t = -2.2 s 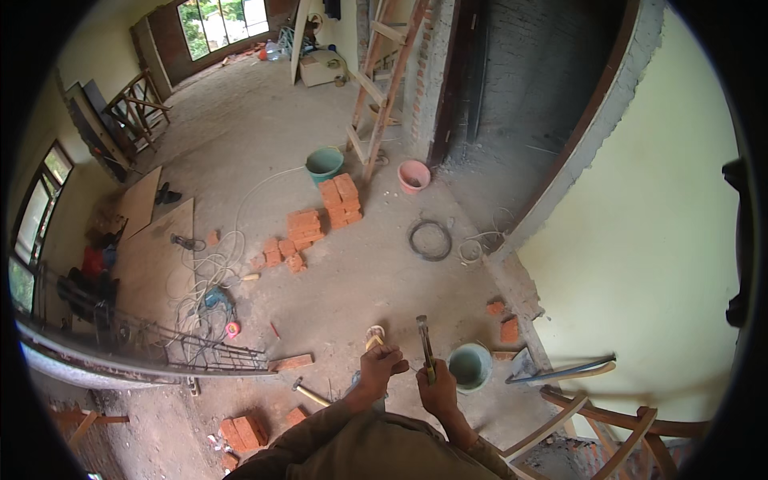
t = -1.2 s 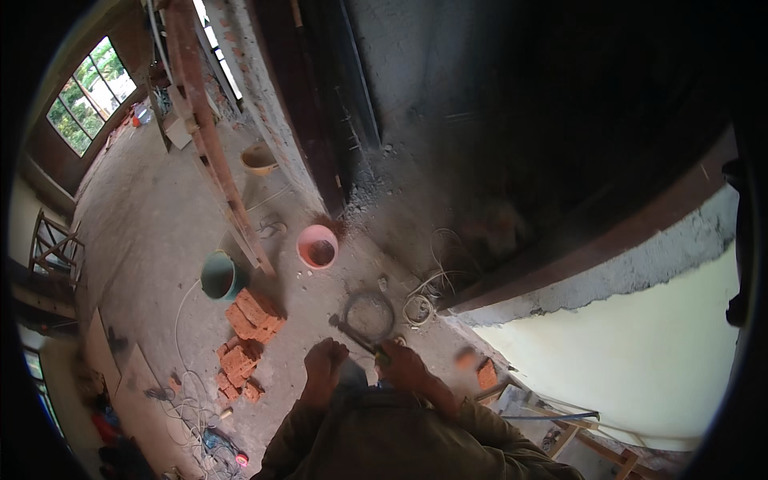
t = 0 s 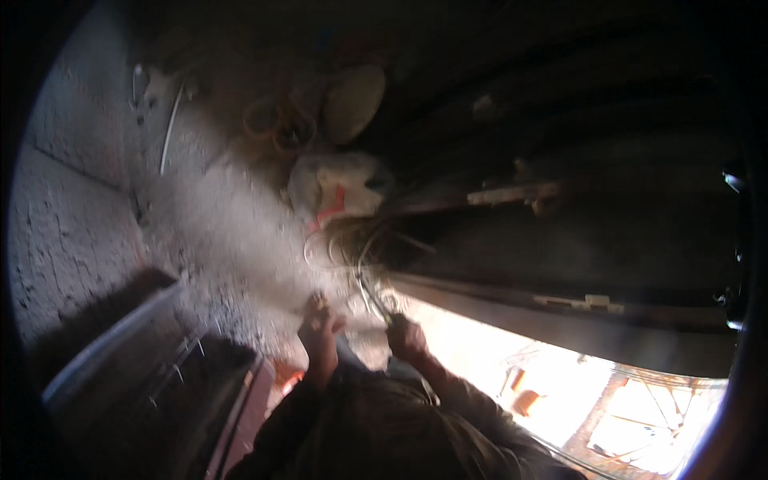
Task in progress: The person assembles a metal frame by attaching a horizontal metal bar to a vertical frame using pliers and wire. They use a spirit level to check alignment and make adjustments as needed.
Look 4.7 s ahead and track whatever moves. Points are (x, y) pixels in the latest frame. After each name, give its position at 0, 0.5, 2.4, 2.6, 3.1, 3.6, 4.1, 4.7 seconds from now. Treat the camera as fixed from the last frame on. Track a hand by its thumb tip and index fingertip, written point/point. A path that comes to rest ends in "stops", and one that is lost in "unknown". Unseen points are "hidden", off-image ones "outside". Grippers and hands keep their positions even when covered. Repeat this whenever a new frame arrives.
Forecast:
green-handled pliers: (376, 301) (390, 288) (483, 343) (507, 356) (538, 381) (582, 355) (589, 357) (603, 351)
left hand: (330, 313)/(328, 308) (319, 290)/(321, 290) (449, 338)/(447, 337) (509, 350)/(505, 350) (540, 364)/(536, 364) (579, 349)/(576, 350) (599, 338)/(596, 339) (616, 335)/(615, 335)
right hand: (387, 328)/(390, 317) (380, 319)/(383, 317) (479, 363)/(480, 358) (498, 372)/(497, 369) (530, 391)/(529, 389) (567, 369)/(564, 370) (586, 355)/(583, 356) (602, 349)/(601, 351)

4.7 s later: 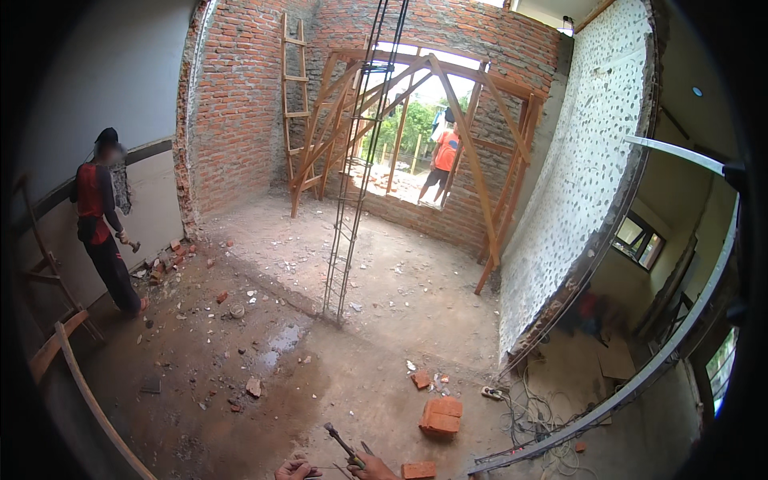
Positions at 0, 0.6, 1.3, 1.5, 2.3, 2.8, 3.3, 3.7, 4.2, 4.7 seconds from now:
green-handled pliers: (347, 448) (350, 355) (383, 310) (405, 282) (428, 220) (401, 194) (375, 184) (368, 201) hidden hidden
thin tie wire: hidden hidden hidden (391, 280) (400, 218) (402, 193) (374, 182) (369, 200) hidden hidden
left hand: (306, 465)/(307, 463) (309, 349)/(310, 355) (363, 291)/(365, 298) (391, 274)/(393, 281) (397, 209)/(401, 212) (405, 190)/(405, 195) (377, 181)/(377, 185) (371, 199)/(369, 203) (380, 175)/(378, 177) (422, 176)/(420, 178)
right hand: (347, 465)/(349, 461) (337, 380)/(343, 381) (374, 320)/(376, 323) (395, 290)/(400, 294) (422, 223)/(427, 226) (405, 199)/(407, 196) (418, 176)/(419, 175) (424, 162)/(429, 162) (424, 157)/(429, 159) (423, 173)/(426, 177)

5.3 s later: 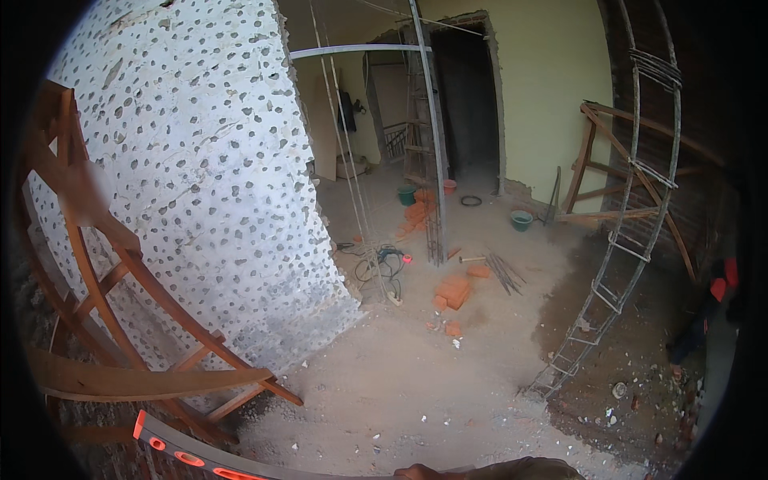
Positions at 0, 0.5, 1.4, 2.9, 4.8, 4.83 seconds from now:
green-handled pliers: hidden (391, 373) (481, 245) (471, 272) hidden hidden
black and orange spirit level: (258, 469) (339, 310) (507, 195) (452, 192) (431, 197) (431, 197)
left hand: outside (400, 357)/(390, 353) (493, 243)/(486, 241) (472, 268)/(475, 273) (437, 242)/(445, 247) (432, 234)/(440, 239)
right hand: outside (426, 395)/(431, 392) (493, 222)/(501, 217) (449, 211)/(449, 205) (431, 230)/(427, 232) (433, 230)/(428, 233)

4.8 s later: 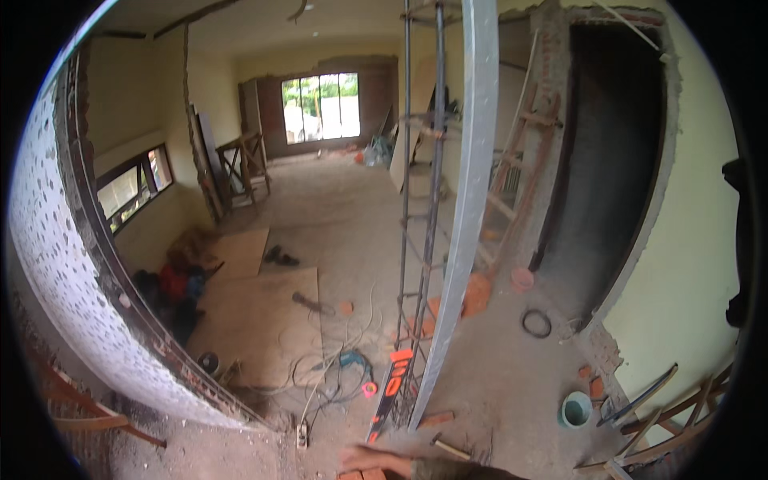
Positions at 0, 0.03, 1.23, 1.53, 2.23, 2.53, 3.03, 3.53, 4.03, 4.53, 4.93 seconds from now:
green-handled pliers: hidden hidden (495, 352) (520, 231) (472, 192) (480, 211) (469, 213) (472, 181) (459, 198) (495, 235) (523, 354)
left hand: outside outside (414, 336)/(402, 329) (441, 259)/(419, 240) (450, 238)/(441, 237) (453, 238)/(444, 233) (444, 244)/(438, 229) (443, 246)/(441, 237) (443, 238)/(444, 243) (441, 240)/(438, 249) (437, 230)/(435, 238)
right hand: (348, 444)/(351, 434) (342, 454)/(341, 443) (486, 377)/(482, 371) (494, 270)/(496, 259) (465, 232)/(464, 218) (470, 232)/(460, 236) (462, 242)/(458, 233) (459, 214)/(463, 207) (437, 214)/(444, 208) (477, 249)/(484, 243) (508, 365)/(514, 365)

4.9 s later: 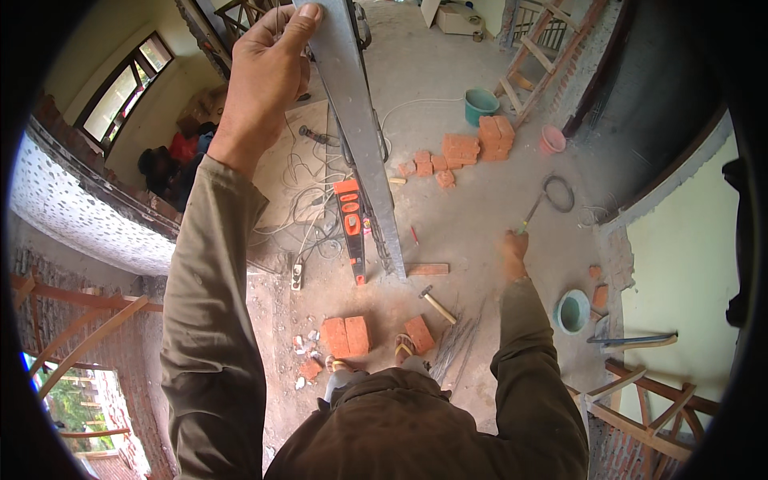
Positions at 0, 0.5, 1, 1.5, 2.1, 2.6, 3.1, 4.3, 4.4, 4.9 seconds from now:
green-handled pliers: (527, 221) (509, 277) (473, 331) (418, 81) (392, 111) (533, 99) hidden hidden hidden hidden
left hand: (309, 6)/(321, 21) outside/(340, 16) outside/(345, 17) (348, 27)/(358, 44) (329, 49)/(347, 59) outside outside unknown
right hand: (507, 229)/(515, 231) (504, 280)/(502, 282) (468, 346)/(468, 331) (367, 123)/(386, 105) (340, 141)/(351, 131) (457, 93)/(470, 90) unknown

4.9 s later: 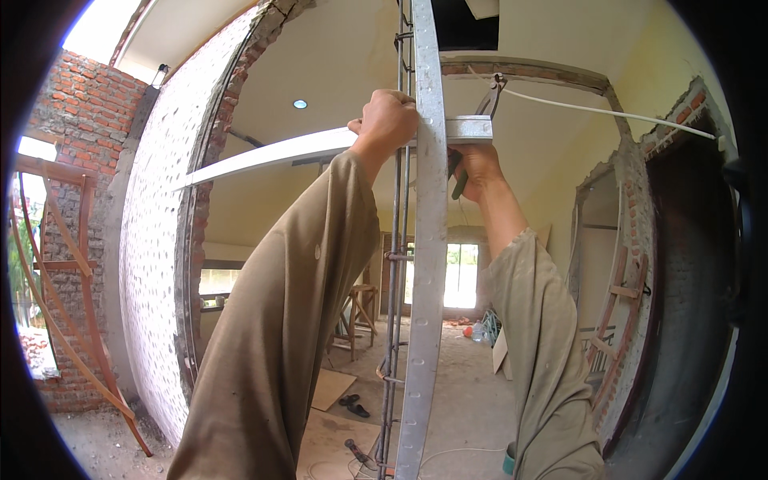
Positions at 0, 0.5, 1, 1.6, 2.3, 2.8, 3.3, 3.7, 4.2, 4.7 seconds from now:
green-handled pliers: (480, 126) (473, 114) (471, 118) (509, 174) (494, 147) (498, 140) (513, 143) (496, 99) (500, 102) (505, 149)
thin tie wire: (461, 198) (466, 199) (469, 203) (460, 163) (463, 146) (462, 141) (468, 153) (461, 124) (465, 125) (454, 131)
left hand: (413, 106)/(414, 107) (423, 107)/(423, 110) (413, 99)/(411, 103) (408, 101)/(400, 106) (422, 105)/(424, 111) (431, 106)/(429, 108) (436, 104)/(431, 106) (448, 119)/(437, 109) (468, 137)/(442, 104) (435, 107)/(429, 102)
right hand: (447, 135)/(447, 134) (452, 123)/(446, 125) (453, 134)/(448, 131) (470, 159)/(475, 165) (457, 124)/(459, 146) (461, 131)/(468, 144) (488, 173)/(494, 154) (476, 129)/(484, 109) (481, 129)/(488, 122) (478, 162)/(483, 158)

